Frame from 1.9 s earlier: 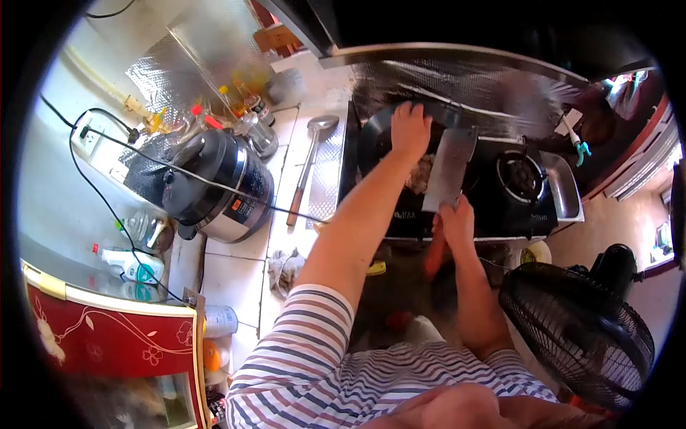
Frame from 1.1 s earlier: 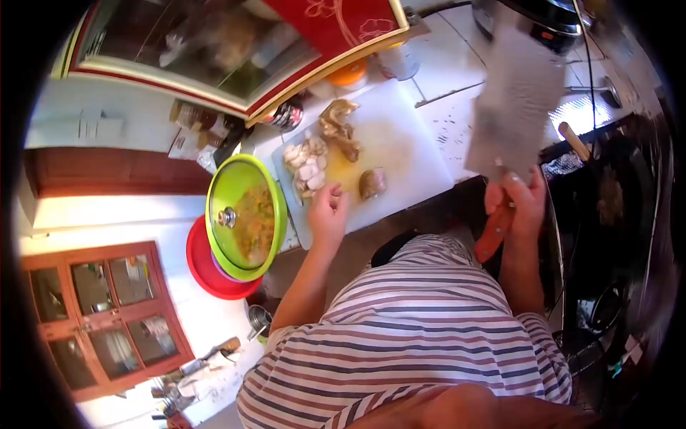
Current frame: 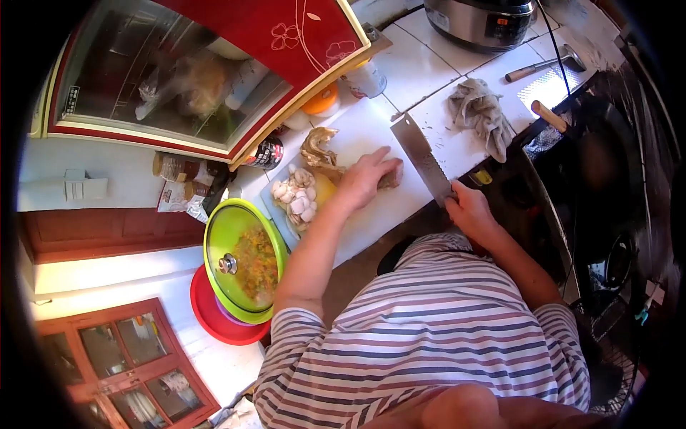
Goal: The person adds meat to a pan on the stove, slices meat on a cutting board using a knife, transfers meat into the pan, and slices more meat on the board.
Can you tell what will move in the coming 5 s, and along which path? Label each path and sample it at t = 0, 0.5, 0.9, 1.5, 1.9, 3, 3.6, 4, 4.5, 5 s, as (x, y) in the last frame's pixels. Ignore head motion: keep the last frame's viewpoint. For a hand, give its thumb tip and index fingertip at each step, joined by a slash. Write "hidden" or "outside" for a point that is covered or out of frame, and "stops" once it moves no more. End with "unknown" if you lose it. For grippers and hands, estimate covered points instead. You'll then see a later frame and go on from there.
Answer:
cleaver with red-brown handle: (424, 163) (421, 168) (399, 187) (421, 163) (402, 175) (372, 154) (388, 162) (396, 181) (391, 153) (398, 158)
left hand: (380, 174)/(392, 157) (396, 192)/(385, 170) (391, 186)/(380, 170) (392, 185)/(387, 166) (391, 187)/(379, 165) (387, 180)/(379, 173) (390, 180)/(377, 168) (392, 181)/(380, 171) (389, 175)/(378, 166) (379, 163)/(372, 163)
right hand: (448, 199)/(451, 196) (450, 204)/(452, 201) (445, 220)/(443, 217) (450, 204)/(452, 200) (439, 213)/(441, 209) (411, 193)/(409, 188) (432, 198)/(430, 194) (437, 221)/(435, 214) (422, 186)/(422, 184) (434, 192)/(436, 189)

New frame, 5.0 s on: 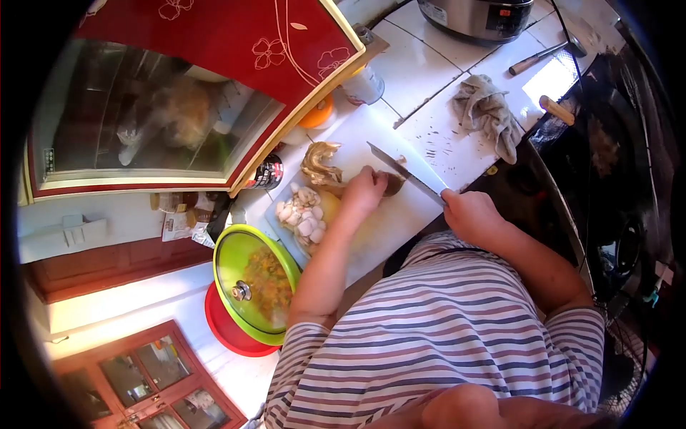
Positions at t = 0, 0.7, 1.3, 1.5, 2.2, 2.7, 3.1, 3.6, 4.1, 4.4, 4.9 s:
cleaver with red-brown handle: (408, 174) (407, 179) (389, 156) (409, 175) (412, 182) (378, 151) (392, 167) (383, 160) (383, 161) (406, 181) (375, 151)
right hand: (449, 209)/(450, 204) (450, 219)/(449, 213) (424, 186)/(427, 183) (440, 209)/(446, 206) (447, 220)/(454, 216) (407, 186)/(413, 184) (425, 192)/(432, 189) (414, 189)/(419, 186) (418, 184)/(425, 181) (439, 209)/(445, 204) (405, 179)/(413, 178)

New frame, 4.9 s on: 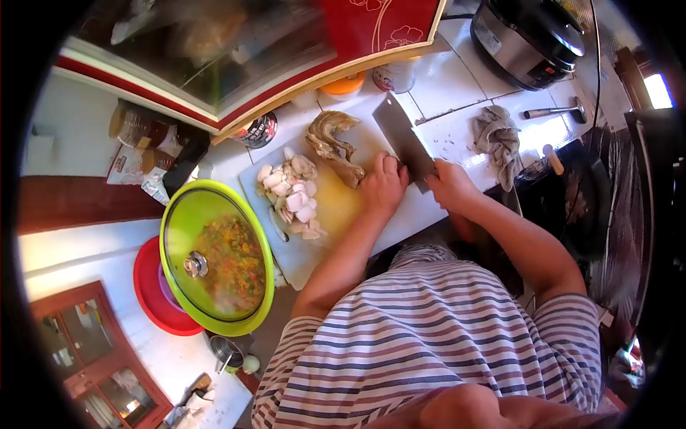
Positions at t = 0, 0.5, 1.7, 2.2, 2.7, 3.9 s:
cleaver with red-brown handle: (405, 142) (422, 176) (433, 184) (415, 170) (405, 150) (406, 154)
right hand: (430, 178)/(434, 180) (451, 217)/(455, 213) (466, 221)/(470, 216) (444, 210)/(446, 203) (436, 185)/(443, 180) (437, 184)/(443, 177)

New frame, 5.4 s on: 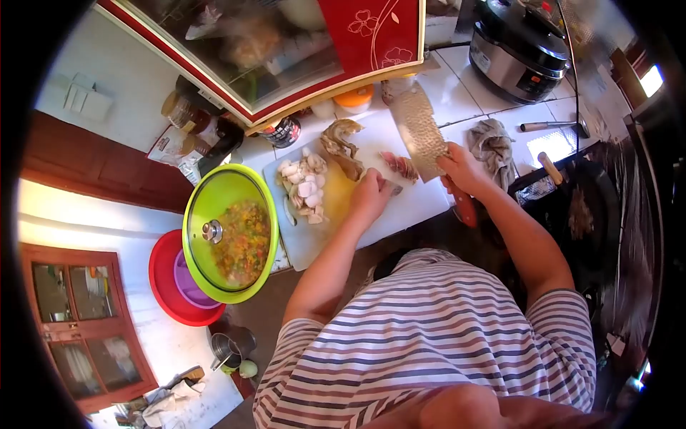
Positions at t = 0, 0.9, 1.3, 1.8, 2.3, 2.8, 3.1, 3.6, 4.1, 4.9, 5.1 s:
cleaver with red-brown handle: (420, 135) (427, 181) (585, 190) (626, 249) (589, 160) (431, 161) (427, 170) (426, 169) (412, 186) (391, 165) (375, 153)
bunch of thin meat slices: (400, 165) (411, 166) (580, 167) (581, 216) stops
left hand: (390, 187)/(380, 178) (416, 175)/(410, 153) (587, 175)/(595, 162) (620, 201)/(623, 190) (374, 183)/(373, 176) (392, 190)/(400, 175) (390, 190)/(384, 179) (406, 186)/(394, 182) (409, 179)/(400, 179) (406, 184)/(400, 170) (403, 186)/(395, 180)
right hand: (440, 159)/(440, 162) (437, 205)/(433, 204) (571, 211)/(570, 207) (613, 253)/(614, 251) (576, 188)/(569, 172) (449, 197)/(446, 197) (450, 207)/(448, 209) (455, 204)/(453, 201) (454, 218)/(451, 211) (423, 202)/(424, 199) (409, 186)/(410, 184)

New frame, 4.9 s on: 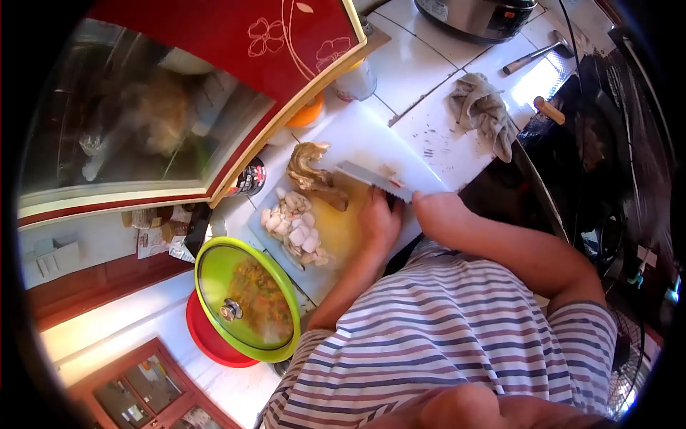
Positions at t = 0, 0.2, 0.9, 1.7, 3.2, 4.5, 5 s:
cleaver with red-brown handle: (376, 181) (353, 174) (407, 201) (396, 192) (397, 198) (356, 162) (408, 196)
left hand: (400, 196)/(388, 180) (397, 197)/(386, 191) (399, 198)/(384, 179) (399, 200)/(386, 191) (401, 201)/(387, 176) (402, 203)/(388, 190) (401, 201)/(386, 194)
right hand: (425, 213)/(425, 207) (404, 199)/(405, 195) (457, 237)/(457, 232) (451, 228)/(449, 221) (447, 240)/(447, 230) (408, 203)/(408, 196) (447, 234)/(455, 230)

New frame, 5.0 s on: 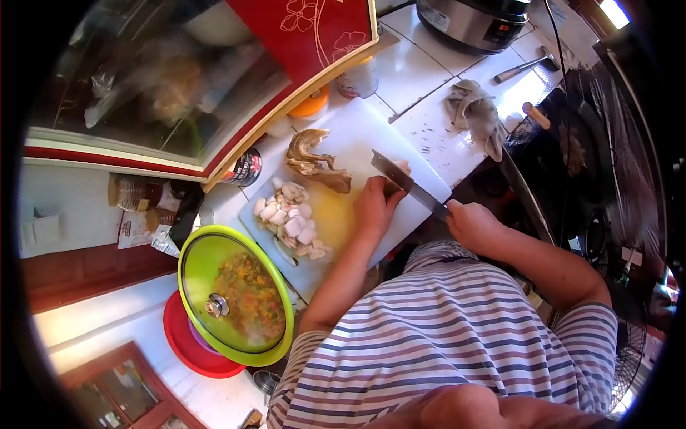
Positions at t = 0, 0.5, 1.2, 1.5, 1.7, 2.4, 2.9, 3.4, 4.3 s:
cleaver with red-brown handle: (411, 184) (359, 153) (400, 176) (360, 149) (373, 150) (389, 169) (396, 164) (408, 180) (413, 181)
right hand: (449, 220)/(456, 218) (402, 185)/(405, 181) (437, 210)/(445, 207) (405, 183)/(407, 180) (407, 182)/(412, 186) (422, 198)/(428, 201) (434, 191)/(440, 194) (442, 208)/(452, 215) (449, 207)/(454, 210)

